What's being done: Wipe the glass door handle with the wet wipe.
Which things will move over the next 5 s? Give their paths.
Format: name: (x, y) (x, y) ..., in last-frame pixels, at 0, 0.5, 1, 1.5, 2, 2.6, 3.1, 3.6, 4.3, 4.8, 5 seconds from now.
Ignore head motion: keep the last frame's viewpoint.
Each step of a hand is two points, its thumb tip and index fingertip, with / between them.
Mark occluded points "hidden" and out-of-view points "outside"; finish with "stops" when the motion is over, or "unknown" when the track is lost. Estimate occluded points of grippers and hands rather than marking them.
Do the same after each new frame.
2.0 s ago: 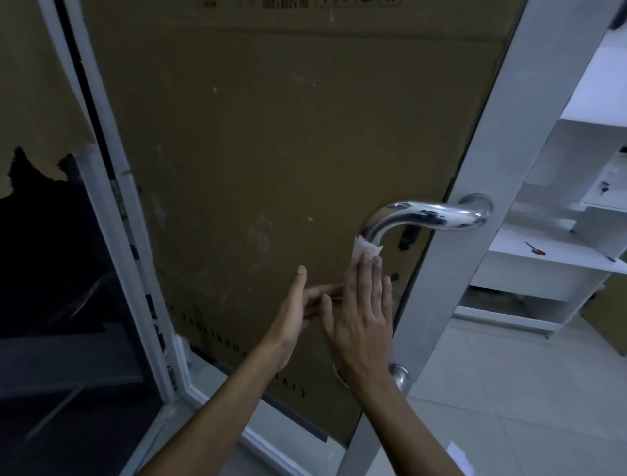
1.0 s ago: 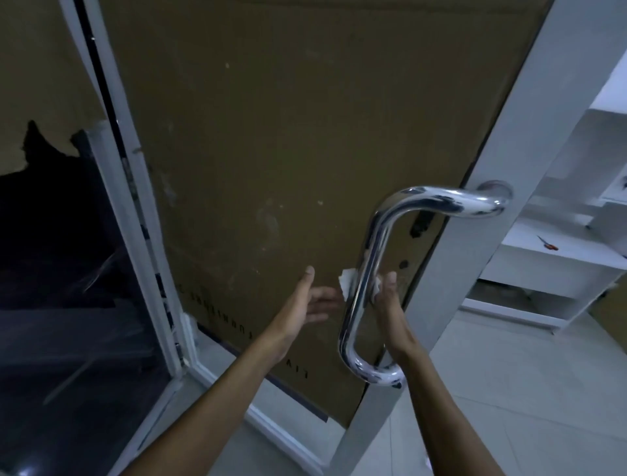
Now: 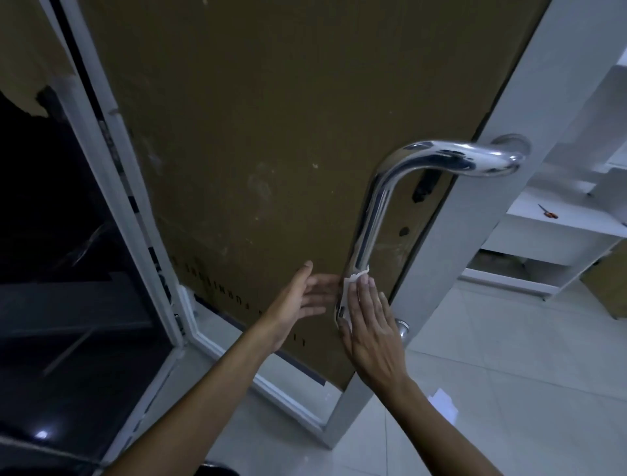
white wet wipe: (354, 284) (346, 274) (348, 302) (350, 328) (350, 323) (348, 324) (346, 326) (342, 328) (337, 324) (346, 320) (353, 296)
left hand: (308, 263)/(340, 279) (305, 266)/(332, 280) (295, 274)/(321, 279) (317, 273)/(345, 279) (320, 274)/(348, 281) (321, 272)/(348, 281) (317, 266)/(344, 276) stops
right hand: (345, 316)/(355, 279) (342, 312)/(335, 277) (340, 328)/(320, 299) (365, 357)/(339, 329) (346, 369)/(352, 329) (360, 295)/(339, 304) (344, 326)/(352, 295) (350, 332)/(346, 296) (331, 335)/(359, 302) (343, 328)/(361, 293) (344, 297)/(368, 265)

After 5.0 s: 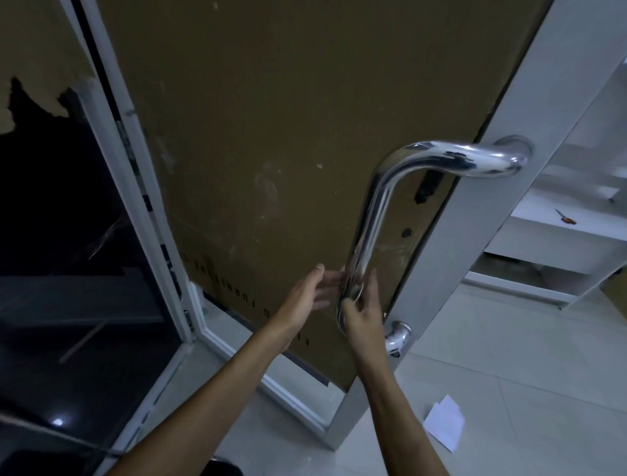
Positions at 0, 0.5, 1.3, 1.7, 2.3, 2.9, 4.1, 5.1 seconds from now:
white wet wipe: (355, 295) (344, 297) (355, 264) (365, 267) (369, 260) (376, 244) (386, 191) (404, 176)
left hand: (319, 265)/(346, 274) (320, 265)/(349, 278) (324, 271)/(329, 257) (379, 302)/(366, 257) (342, 219)/(383, 237) (352, 218)/(392, 236) (392, 243)/(391, 196) (380, 145)/(419, 154)
right hand: (345, 296)/(371, 265) (338, 298)/(370, 271) (352, 279)/(375, 247) (388, 284)/(371, 261) (432, 271)/(389, 262) (420, 269)/(387, 258) (449, 222)/(407, 205) (443, 226)/(404, 215)

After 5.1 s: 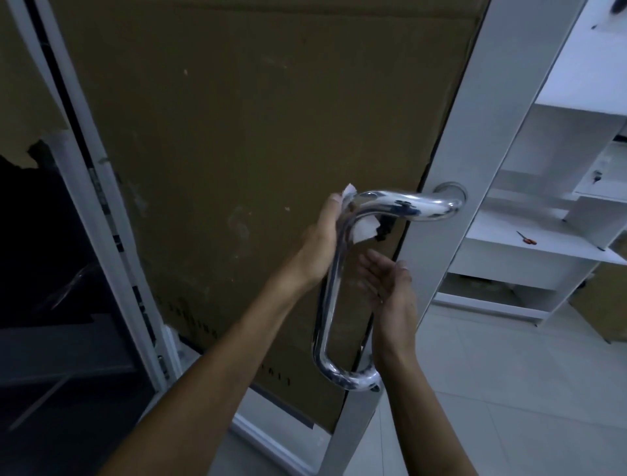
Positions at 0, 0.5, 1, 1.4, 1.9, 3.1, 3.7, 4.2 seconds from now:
white wet wipe: (360, 220) (343, 300) (329, 279) (330, 264) (330, 243) (370, 207) (329, 229) (324, 260)
left hand: (335, 194)/(372, 200) (317, 275)/(340, 285) (313, 268)/(324, 255) (278, 259)/(320, 253) (269, 246)/(307, 242) (274, 243)/(323, 253) (279, 244)/(318, 245) (279, 245)/(318, 249)
right hand: (400, 262)/(366, 253) (384, 293)/(357, 285) (337, 322)/(334, 292) (322, 284)/(352, 255) (309, 261)/(348, 224) (374, 221)/(392, 169) (331, 277)/(310, 233) (340, 279)/(319, 256)

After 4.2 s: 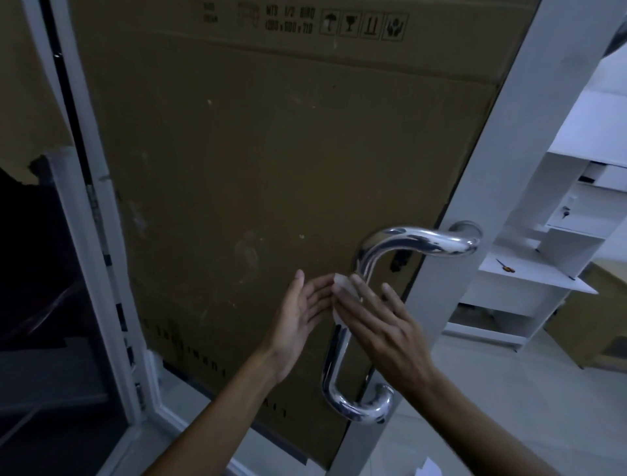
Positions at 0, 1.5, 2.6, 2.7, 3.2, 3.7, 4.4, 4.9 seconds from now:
white wet wipe: (344, 291) (341, 346) (352, 418) (345, 409) (335, 374) (354, 324) (368, 286) (379, 264)
left hand: (301, 274)/(336, 278) (298, 298)/(332, 298) (300, 370)/(325, 372) (299, 368)/(324, 374) (301, 364)/(324, 370) (299, 343)/(313, 335) (351, 319)/(345, 293) (410, 284)/(361, 251)
right hand: (360, 310)/(339, 287) (311, 358)/(358, 322) (347, 435)/(358, 412) (334, 426)/(347, 402) (330, 380)/(339, 347) (340, 344)/(346, 319) (364, 315)/(386, 266) (390, 301)/(383, 266)

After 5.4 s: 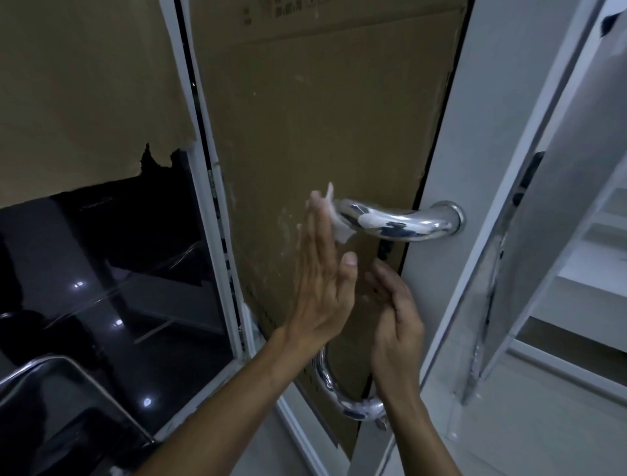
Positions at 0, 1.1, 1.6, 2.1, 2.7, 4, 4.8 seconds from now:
white wet wipe: (338, 219) (372, 220) (335, 264) (327, 351) (327, 385) (329, 300) (334, 378)
left hand: (351, 244)/(321, 201) (364, 217)/(373, 186) (316, 260)/(313, 240) (311, 334)/(328, 341) (350, 421)/(321, 375) (329, 321)/(321, 289) (336, 413)/(336, 381)
right hand: (384, 301)/(378, 264) (445, 233)/(429, 211) (372, 333)/(357, 320) (354, 366)/(343, 361) (347, 386)/(344, 364) (346, 367)/(345, 343) (387, 426)/(382, 400)

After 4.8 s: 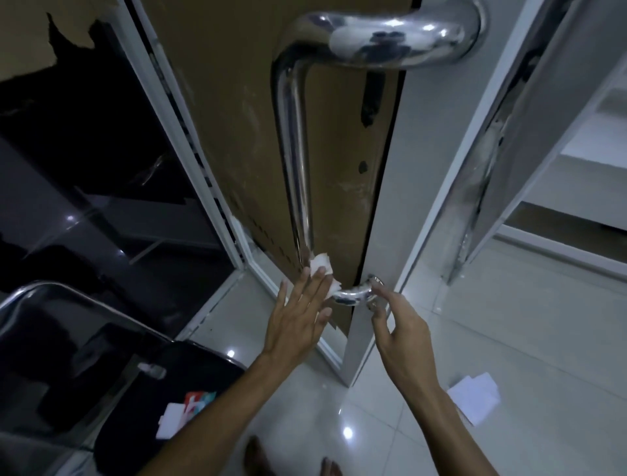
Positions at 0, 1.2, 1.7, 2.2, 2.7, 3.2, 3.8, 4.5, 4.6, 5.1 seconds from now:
white wet wipe: (323, 272) (361, 294) (357, 285) (360, 285) (348, 286) (349, 284) (346, 284) (345, 285) (337, 294) (333, 293)
left hand: (327, 302)/(326, 275) (347, 317)/(357, 287) (338, 295)/(358, 286) (304, 311)/(330, 287) (299, 313)/(327, 285) (298, 305)/(329, 286) (296, 298)/(327, 283) (295, 293)/(324, 283) (285, 284)/(312, 280) (271, 246)/(290, 232)
right hand: (377, 308)/(372, 286) (362, 324)/(373, 296) (331, 292)/(367, 283) (335, 296)/(354, 292) (379, 304)/(351, 289) (374, 305)/(337, 279) (369, 308)/(345, 288) (327, 305)/(361, 287) (325, 322)/(353, 294) (294, 272)/(316, 263)

